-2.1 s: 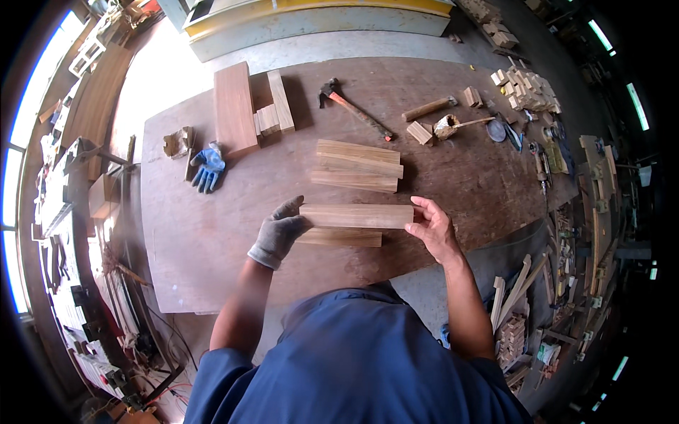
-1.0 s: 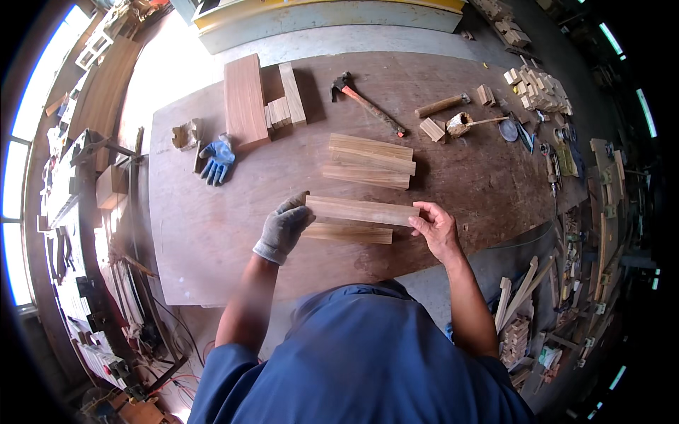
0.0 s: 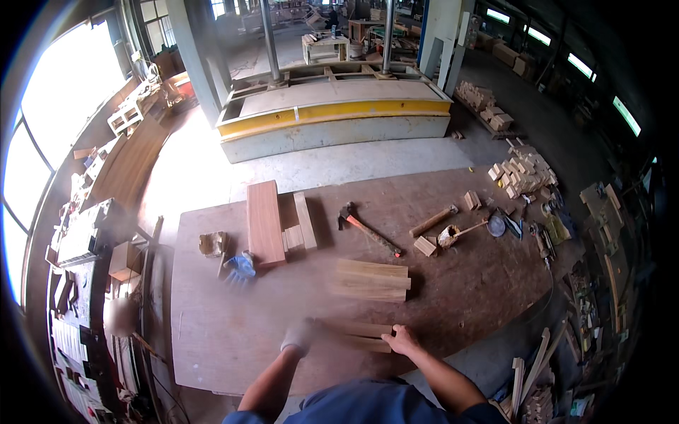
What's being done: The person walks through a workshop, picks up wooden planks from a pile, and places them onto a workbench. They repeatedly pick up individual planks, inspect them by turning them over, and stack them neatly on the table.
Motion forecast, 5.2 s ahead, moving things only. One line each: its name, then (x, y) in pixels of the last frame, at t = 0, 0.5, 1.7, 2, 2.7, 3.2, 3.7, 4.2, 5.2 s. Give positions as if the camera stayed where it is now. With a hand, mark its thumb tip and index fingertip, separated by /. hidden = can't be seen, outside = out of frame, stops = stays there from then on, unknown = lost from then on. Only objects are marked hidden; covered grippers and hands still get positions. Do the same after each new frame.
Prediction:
wooden plank: (367, 294) (367, 294) (367, 294) (367, 294) (367, 294) (367, 294) (370, 294) (373, 302) (380, 315)
left hand: (320, 324)/(315, 323) (330, 338)/(317, 326) (339, 337)/(322, 324) (339, 333)/(323, 320) (338, 335)/(321, 324) (329, 305)/(309, 292) (343, 302)/(336, 291) (330, 296)/(329, 299) (325, 308)/(331, 306)
right hand: (382, 336)/(392, 334) (381, 345)/(389, 344) (382, 349)/(389, 344) (384, 346)/(389, 341) (382, 341)/(387, 339) (399, 306)/(410, 301) (392, 306)/(397, 300) (413, 301)/(417, 303) (432, 305)/(428, 308)

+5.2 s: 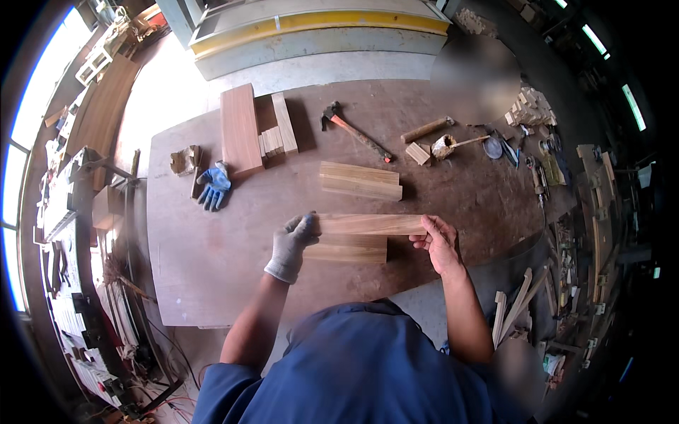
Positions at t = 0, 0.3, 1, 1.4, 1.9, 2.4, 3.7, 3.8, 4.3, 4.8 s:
wooden plank: (370, 225) (368, 223) (356, 219) (355, 223) (354, 223) (349, 215) (347, 228) stops
left hand: (307, 218)/(314, 215) (304, 217)/(313, 217) (304, 218)/(301, 203) (299, 217)/(305, 208) (301, 225)/(303, 202) (305, 211)/(302, 202) (315, 234)/(303, 222) (316, 235)/(305, 223) stops
right hand: (427, 218)/(421, 222) (427, 217)/(420, 222) (408, 234)/(411, 211) (400, 241)/(405, 211) (400, 236)/(407, 215) (392, 213)/(391, 221) (371, 243)/(379, 243) stops

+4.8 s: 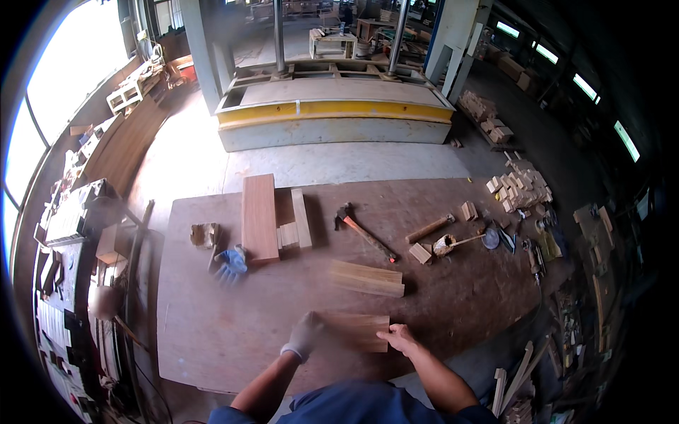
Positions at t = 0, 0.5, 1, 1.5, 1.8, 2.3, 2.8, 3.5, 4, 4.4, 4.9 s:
wooden plank: (367, 285) (367, 285) (363, 284) (374, 290) (378, 302) (380, 305) (379, 308) (374, 305) (374, 306) (376, 301) (379, 303)
left hand: (325, 326)/(311, 312) (323, 316)/(312, 306) (334, 291)/(334, 285) (325, 283)/(324, 284) (325, 302)/(327, 278) (325, 306)/(325, 277) (324, 295)/(331, 289) (331, 284)/(330, 303) (328, 285)/(325, 306) (329, 293)/(332, 290) (333, 298)/(334, 286)
right hand: (376, 335)/(382, 334) (386, 324)/(395, 319) (387, 301)/(393, 291) (417, 293)/(419, 294) (419, 313)/(426, 290) (419, 319)/(428, 294) (430, 302)/(422, 306) (421, 295)/(413, 310) (418, 295)/(413, 313) (423, 299)/(415, 300) (427, 305)/(420, 300)

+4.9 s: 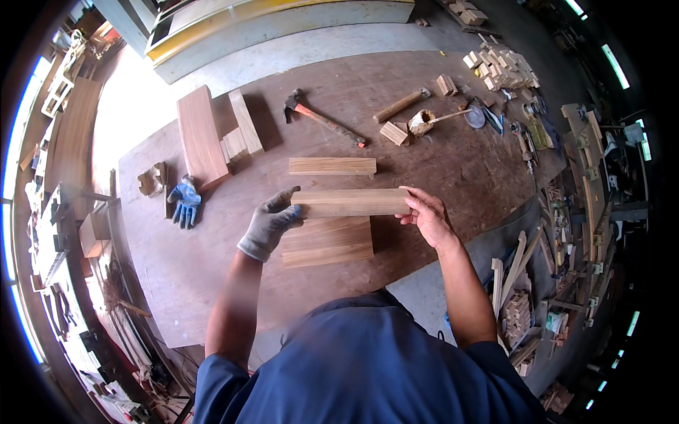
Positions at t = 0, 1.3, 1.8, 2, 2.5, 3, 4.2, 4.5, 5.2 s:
wooden plank: (350, 202) (361, 204) (336, 201) (331, 199) (326, 209) stops
wooden plank: (332, 166) (332, 166) (332, 166) (332, 166) (332, 166) (333, 170) (330, 192) (328, 200) (323, 184)
left hand: (297, 206)/(297, 191) (285, 208)/(291, 203) (281, 205)/(278, 191) (278, 202)/(275, 194) (282, 214)/(276, 210) (276, 193)/(264, 187) (279, 212)/(276, 192) (280, 215)/(275, 190) (281, 200)/(279, 179)
right hand: (409, 197)/(401, 191) (397, 199)/(388, 206) (372, 194)/(369, 191) (358, 190)/(356, 194) (351, 205)/(361, 213) (360, 183)/(371, 181) (392, 192)/(394, 165) (389, 208)/(388, 180) (365, 192)/(364, 175)

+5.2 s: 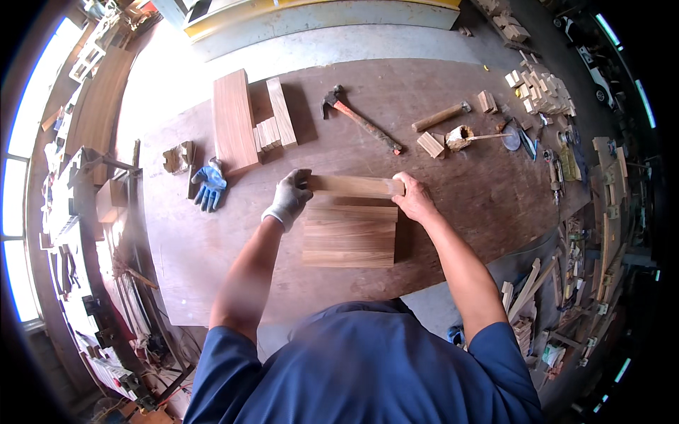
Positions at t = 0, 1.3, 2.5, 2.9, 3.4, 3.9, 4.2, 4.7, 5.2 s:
wooden plank: (349, 244) (360, 199) stops
wooden plank: (348, 259) (363, 215) stops
wooden plank: (350, 229) (359, 184) stops
wooden plank: (352, 214) (357, 171) (363, 172) stops
wooden plank: (355, 187) (356, 155) (361, 158) stops
pale wooden plank: (281, 112) (281, 112) (281, 107) (283, 109) (329, 143) (431, 280) (430, 287) (440, 279) (425, 281)
claw hammer with orange handle: (362, 121) (376, 110) stops
left hand: (310, 195)/(311, 174) (367, 222)/(369, 185) (291, 135)/(273, 140) (291, 134)/(276, 134) (295, 180)/(304, 172) (377, 293)/(384, 272) (373, 292)/(386, 268) (377, 264)/(377, 254) (366, 254)/(366, 238)
right hand: (394, 200)/(396, 182) (414, 143)/(419, 133) (399, 343)/(397, 347) (403, 331)/(402, 334) (402, 315)/(403, 317) (437, 272)/(428, 268) (436, 263)/(431, 258) (451, 260)/(444, 255) (454, 267)/(441, 262)

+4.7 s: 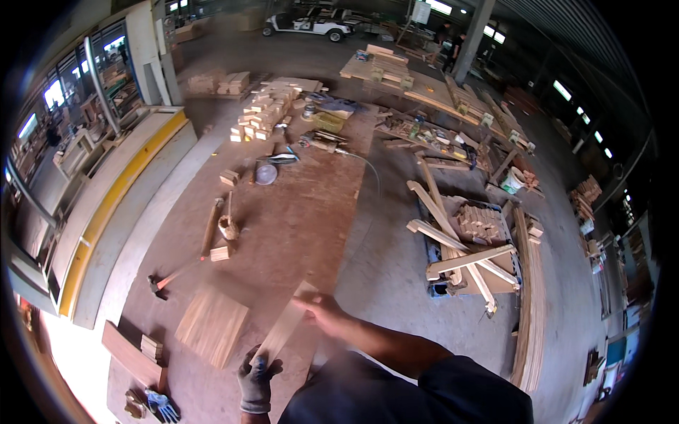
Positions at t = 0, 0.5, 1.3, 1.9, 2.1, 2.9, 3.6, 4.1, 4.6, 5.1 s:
pale wooden plank: (283, 325) (281, 335) (282, 338) (284, 339) (285, 339) (288, 340) (290, 340) (290, 342) (272, 336) (247, 347)
left hand: (259, 358)/(261, 349) (251, 359)/(248, 349) (257, 361)/(250, 350) (259, 362)/(252, 351) (260, 362)/(252, 351) (264, 361)/(256, 351) (265, 359)/(257, 351) (258, 360)/(256, 352) (237, 364)/(242, 354) (242, 372)/(226, 362)
right hand: (293, 300)/(296, 300) (304, 299)/(303, 303) (304, 299)/(305, 305) (305, 303)/(306, 306) (306, 303)/(307, 308) (309, 304)/(309, 308) (309, 304)/(310, 309) (308, 305)/(309, 310) (295, 300)/(293, 305) (270, 300)/(271, 301)

